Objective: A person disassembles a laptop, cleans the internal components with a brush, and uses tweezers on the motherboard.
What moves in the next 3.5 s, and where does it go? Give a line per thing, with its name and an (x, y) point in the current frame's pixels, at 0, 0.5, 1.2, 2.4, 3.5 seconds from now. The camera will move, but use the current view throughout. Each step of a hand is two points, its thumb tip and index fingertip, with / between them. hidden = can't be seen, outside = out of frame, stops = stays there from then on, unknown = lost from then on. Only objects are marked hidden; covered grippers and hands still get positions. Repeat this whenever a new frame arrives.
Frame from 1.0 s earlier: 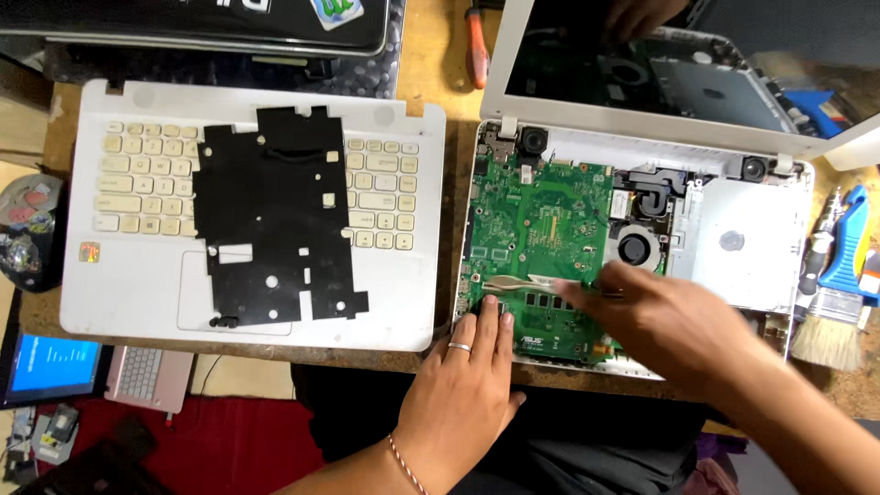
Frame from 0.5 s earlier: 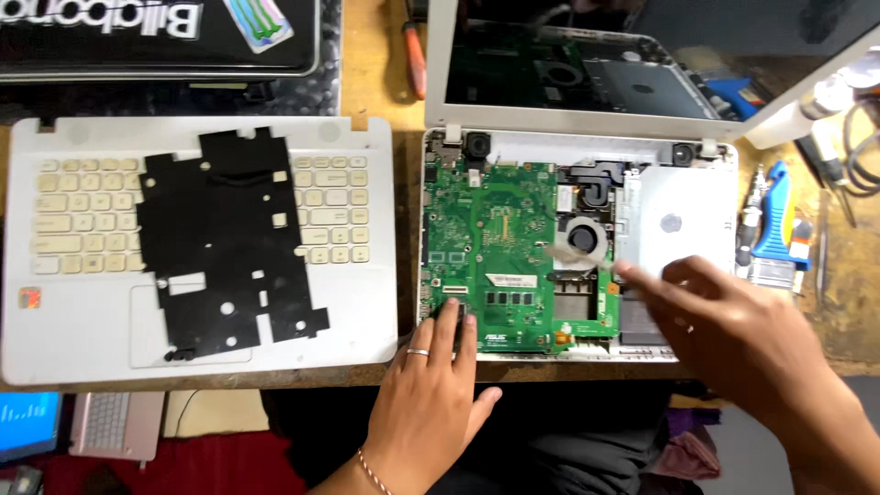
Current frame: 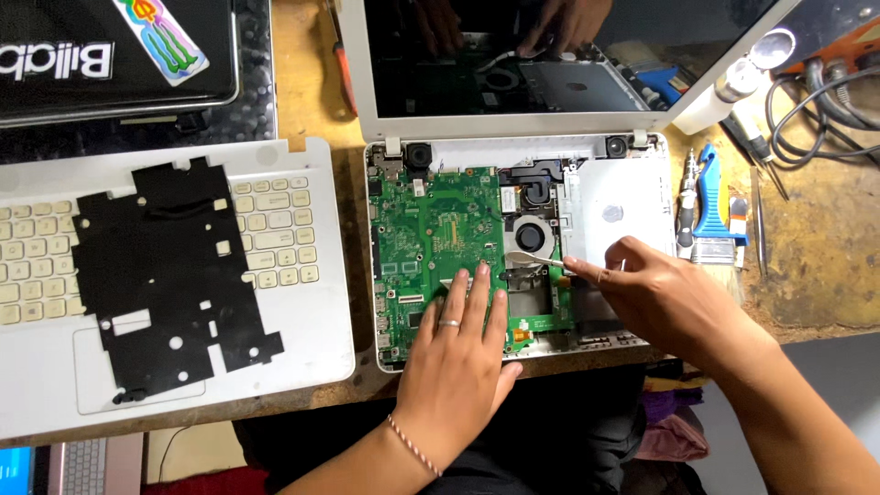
white cleaning toothbrush: (555, 263) (562, 259) (564, 250) (586, 236) (563, 204)
left hand: (522, 367)/(502, 293) (538, 329)/(513, 258) (533, 324)/(512, 257) (526, 333)/(524, 249) (527, 333)/(504, 218)
right hand: (609, 284)/(566, 255) (617, 283)/(576, 253) (623, 292)/(581, 249) (631, 263)/(590, 239) (615, 218)/(582, 204)

